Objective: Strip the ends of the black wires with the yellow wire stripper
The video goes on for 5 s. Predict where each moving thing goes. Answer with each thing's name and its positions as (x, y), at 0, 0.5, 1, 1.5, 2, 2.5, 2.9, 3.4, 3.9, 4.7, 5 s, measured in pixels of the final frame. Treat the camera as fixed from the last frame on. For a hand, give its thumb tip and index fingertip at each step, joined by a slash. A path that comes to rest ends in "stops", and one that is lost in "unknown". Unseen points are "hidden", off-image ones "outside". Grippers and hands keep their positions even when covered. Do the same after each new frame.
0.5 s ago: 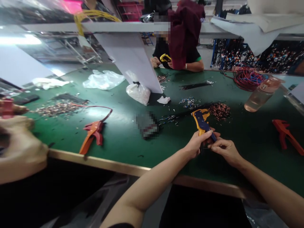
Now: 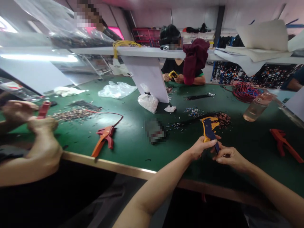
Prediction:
yellow and navy wire stripper: (209, 130) (212, 132) (211, 130) (209, 131) (217, 140) (218, 141) (218, 143) (208, 129) (212, 132) stops
short black wire: hidden hidden hidden (231, 142) (234, 140) (233, 141) (235, 140) (232, 140) (227, 142) (225, 139) (221, 140)
left hand: (216, 142)/(220, 139) (217, 147)/(224, 140) (216, 142)/(220, 139) (211, 140)/(215, 139) (218, 149)/(222, 150) (221, 151)/(224, 152) (221, 151)/(219, 154) (213, 141)/(216, 140) (216, 146)/(220, 141) (218, 147)/(220, 142) (219, 147)/(218, 146)
right hand: (215, 161)/(216, 162) (215, 163)/(215, 164) (215, 161)/(214, 162) (234, 140)/(231, 145) (235, 138)/(235, 145) (233, 139)/(233, 146) (234, 138)/(233, 145) (233, 138)/(234, 145) (226, 143)/(225, 145) (227, 141)/(221, 141) (223, 142)/(217, 142)

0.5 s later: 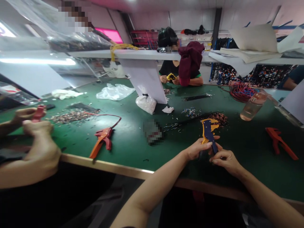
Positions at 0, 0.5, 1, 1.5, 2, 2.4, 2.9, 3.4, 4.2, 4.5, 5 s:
yellow and navy wire stripper: (208, 132) (207, 130) (205, 130) (213, 139) (215, 140) (214, 142) (204, 129) (208, 131) stops
short black wire: hidden hidden (227, 140) (230, 139) (229, 139) (230, 139) (228, 139) (223, 141) (221, 138) (217, 139) (216, 140)
left hand: (212, 145)/(220, 139) (211, 141)/(216, 138) (207, 139)/(212, 138) (213, 148)/(219, 149) (216, 150)/(220, 151) (217, 150)/(216, 153) (209, 140)/(212, 139) (212, 145)/(217, 140) (214, 146)/(216, 141) (214, 145)/(214, 145) (214, 143)/(212, 144)
right hand: (211, 162)/(211, 162) (211, 160)/(211, 161) (230, 139)/(227, 144) (231, 137)/(231, 144) (229, 138)/(229, 144) (230, 137)/(230, 143) (229, 137)/(230, 143) (222, 142)/(221, 144) (223, 140)/(217, 139) (219, 141)/(213, 141) (217, 142)/(212, 141)

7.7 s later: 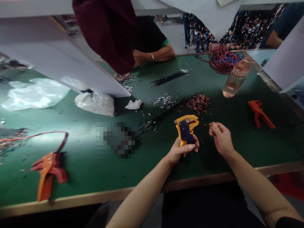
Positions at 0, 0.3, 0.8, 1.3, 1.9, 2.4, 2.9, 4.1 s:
yellow and navy wire stripper: (185, 130) (181, 127) (185, 126) (180, 122) (179, 123) (190, 128) (185, 127) (190, 131)
short black wire: (209, 125) (205, 127) (205, 126) (209, 123) (205, 124) (201, 128) (203, 131) (198, 136)
left hand: (193, 147)/(196, 140) (189, 144)/(193, 133) (193, 143)/(197, 131) (189, 135)/(190, 127) (189, 134)/(188, 127) (195, 144)/(199, 134) (191, 144)/(196, 132) (199, 144)/(195, 144)
right hand: (211, 123)/(209, 127) (207, 126)/(206, 128) (206, 126)/(205, 127) (211, 122)/(210, 122) (206, 126)/(205, 124) (201, 130)/(200, 128) (205, 130)/(203, 131) (200, 136)/(199, 140)

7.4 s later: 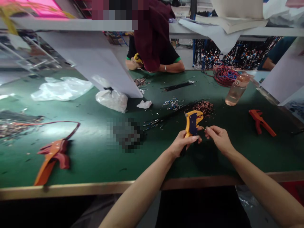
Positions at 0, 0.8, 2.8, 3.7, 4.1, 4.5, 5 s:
yellow and navy wire stripper: (192, 124) (191, 125) hidden (201, 128) stops
right hand: (204, 128)/(204, 134) (204, 131)/(204, 138) (208, 127)/(210, 138) (205, 129)/(209, 139) stops

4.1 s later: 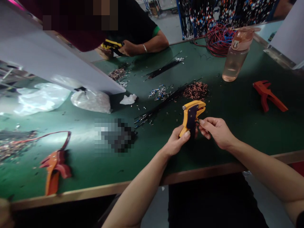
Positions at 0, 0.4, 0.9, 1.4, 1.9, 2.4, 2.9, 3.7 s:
yellow and navy wire stripper: (191, 117) (193, 118) (193, 118) (183, 113) (135, 100) (118, 108) (118, 108) (113, 109)
left hand: (190, 133)/(188, 140) (192, 134)/(195, 138) (197, 135)/(193, 138) (191, 131)/(191, 131) (150, 111)/(159, 107) (136, 114)/(140, 110) (132, 112)/(138, 110) (132, 112)/(137, 109)
right hand: (196, 120)/(201, 131) (196, 120)/(201, 131) (195, 121)/(201, 131) (196, 121)/(201, 132) (190, 139)/(189, 142) (171, 122)/(174, 124) (162, 112)/(158, 109) (197, 148)/(186, 139)

